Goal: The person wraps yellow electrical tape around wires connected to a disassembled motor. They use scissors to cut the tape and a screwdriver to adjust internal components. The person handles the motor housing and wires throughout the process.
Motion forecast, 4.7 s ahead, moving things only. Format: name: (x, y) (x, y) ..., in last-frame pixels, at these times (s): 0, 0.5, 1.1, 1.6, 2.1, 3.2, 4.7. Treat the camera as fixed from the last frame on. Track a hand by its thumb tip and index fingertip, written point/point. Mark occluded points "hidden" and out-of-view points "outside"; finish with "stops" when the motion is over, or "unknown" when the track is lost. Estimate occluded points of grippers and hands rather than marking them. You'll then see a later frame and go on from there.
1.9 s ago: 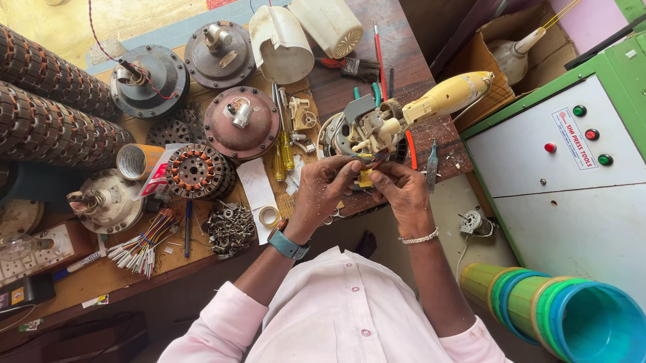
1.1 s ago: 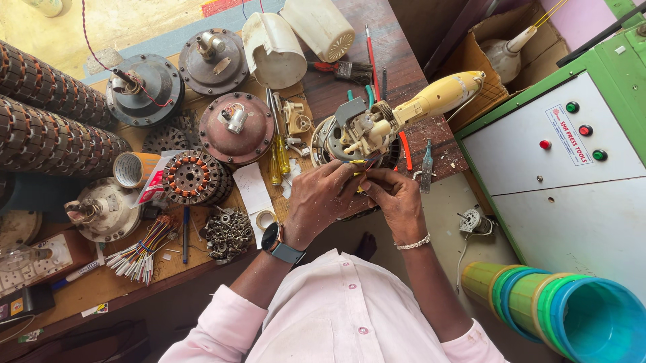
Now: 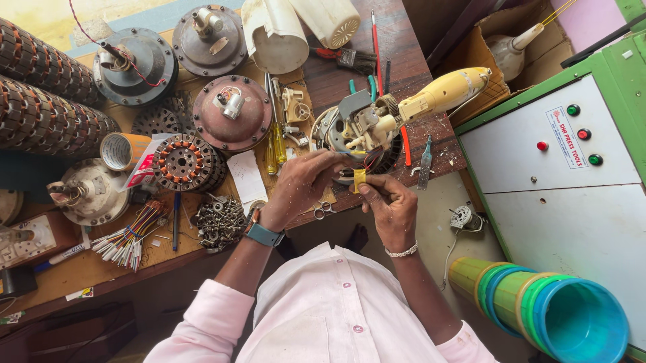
yellow tape strip: (359, 179) (360, 181) (361, 166) (366, 162) (367, 162) (356, 159) (353, 159)
left hand: (340, 169)/(350, 154) (355, 193)/(355, 165) (352, 177)/(351, 164) (360, 174)/(355, 163) (355, 175)/(353, 163) (353, 174)/(350, 156) (347, 163)/(352, 158)
right hand: (362, 186)/(360, 180) (365, 186)/(363, 181) (357, 180)/(371, 160) (378, 173)/(382, 156) (383, 167)/(375, 157) (369, 163)/(361, 172) (350, 168)/(354, 170)

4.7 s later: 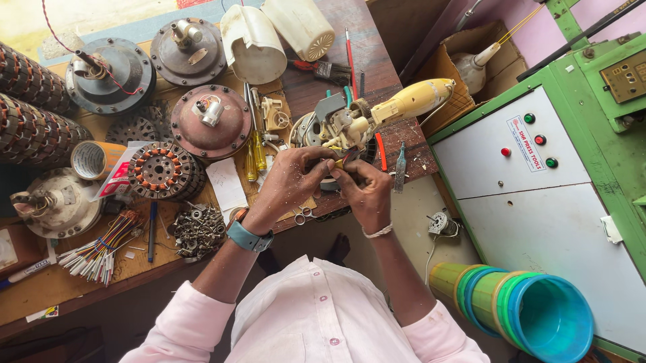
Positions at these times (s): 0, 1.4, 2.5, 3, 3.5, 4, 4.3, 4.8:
left hand: (331, 165)/(335, 160) (333, 166)/(332, 164) (334, 171)/(332, 157) (339, 176)/(339, 154) (329, 172)/(330, 164) (319, 176)/(322, 161) (328, 161)/(323, 158) (332, 168)/(326, 164)
right hand: (333, 170)/(338, 173) (345, 170)/(349, 168) (345, 156)/(345, 163) (351, 157)/(344, 165) (381, 150)/(375, 142) (363, 170)/(350, 167) (366, 164)/(352, 153) (361, 174)/(355, 166)

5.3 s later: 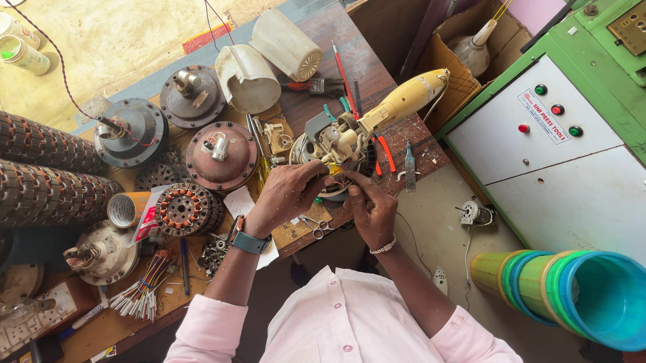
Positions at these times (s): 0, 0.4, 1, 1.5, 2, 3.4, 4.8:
yellow tape strip: (334, 169) (333, 171) (334, 172) (334, 174) (325, 180) (335, 195) (345, 195)
thin coloured motor wires: (340, 176) (338, 179) (338, 182) (338, 187) (336, 185) (335, 181) (323, 181)
left hand: (327, 181)/(323, 176) (326, 180)/(322, 177) (332, 181)/(322, 181) (327, 183)/(325, 171) (327, 184)/(325, 174) (328, 179)/(327, 175) (318, 222)/(311, 207)
right hand: (351, 185)/(347, 171) (349, 186)/(347, 171) (351, 191)/(347, 179) (348, 184)/(353, 183) (361, 178)/(358, 179) (340, 204)/(344, 209) (325, 237)/(328, 230)

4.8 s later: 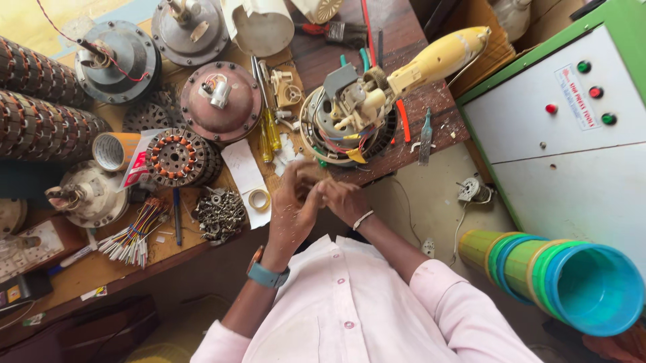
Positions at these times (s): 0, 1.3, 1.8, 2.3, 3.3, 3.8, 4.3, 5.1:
yellow tape strip: (356, 155) (340, 152) (335, 155) (337, 157) (333, 159) (332, 159) (332, 161) (312, 186)
steel scissors: hidden (381, 173) (363, 164) (360, 164) (351, 169) (350, 171) (344, 178) (340, 186)
left hand: (323, 183)/(315, 165) (336, 156)/(345, 154) (332, 160)/(341, 156) (333, 159)/(341, 155) (330, 164)/(339, 160) (328, 162)/(338, 160) (328, 165)/(338, 161) (309, 192)/(318, 188)
right hand: (321, 195)/(325, 188) (464, 205)/(441, 200) (442, 166)/(423, 164) (434, 168)/(420, 159) (422, 161)/(420, 155) (420, 171)/(425, 153) (421, 164)/(402, 162) (411, 189)/(398, 174)

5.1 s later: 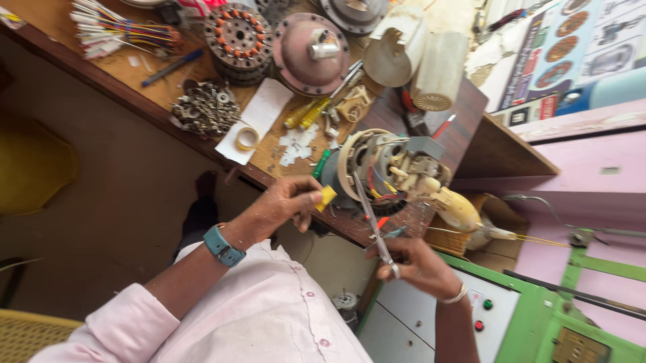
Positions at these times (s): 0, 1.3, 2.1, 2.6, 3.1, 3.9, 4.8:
yellow tape strip: (325, 198) (308, 200) (324, 290) (328, 284) (325, 279) (325, 277) (339, 276)
steel scissors: (376, 230) (285, 157) stops
thin coloured motor wires: (381, 187) (381, 187) (389, 198) (387, 193) (389, 192) (383, 195) (376, 192)
left hand: (319, 198)/(322, 202) (302, 190)/(308, 183) (375, 203)/(395, 205) (375, 213)/(383, 200) (394, 197)/(387, 192) (377, 198)/(384, 192) (377, 213)/(378, 202)
right hand: (376, 278)/(371, 257) (317, 209)/(311, 205) (329, 294)/(328, 288) (333, 289)/(330, 282) (329, 283)/(324, 276) (329, 280)/(324, 273) (344, 279)/(339, 271)

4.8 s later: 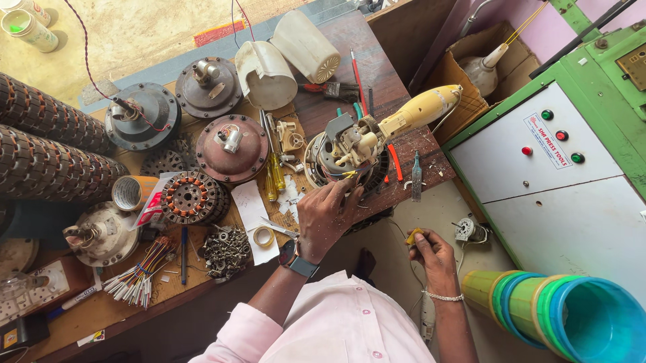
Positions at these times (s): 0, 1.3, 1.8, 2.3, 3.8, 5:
yellow tape strip: (413, 237) (350, 194) (353, 187) stops
left hand: (360, 190)/(352, 183) (345, 188)/(345, 177) (336, 193)/(335, 186) (346, 194)/(344, 174) (349, 189)/(348, 184) (342, 184)/(349, 191)
right hand: (417, 235)/(410, 234) (351, 187)/(352, 186) (355, 186)/(357, 185) (354, 186)/(358, 188) (353, 186)/(356, 186) (358, 192)/(358, 181)

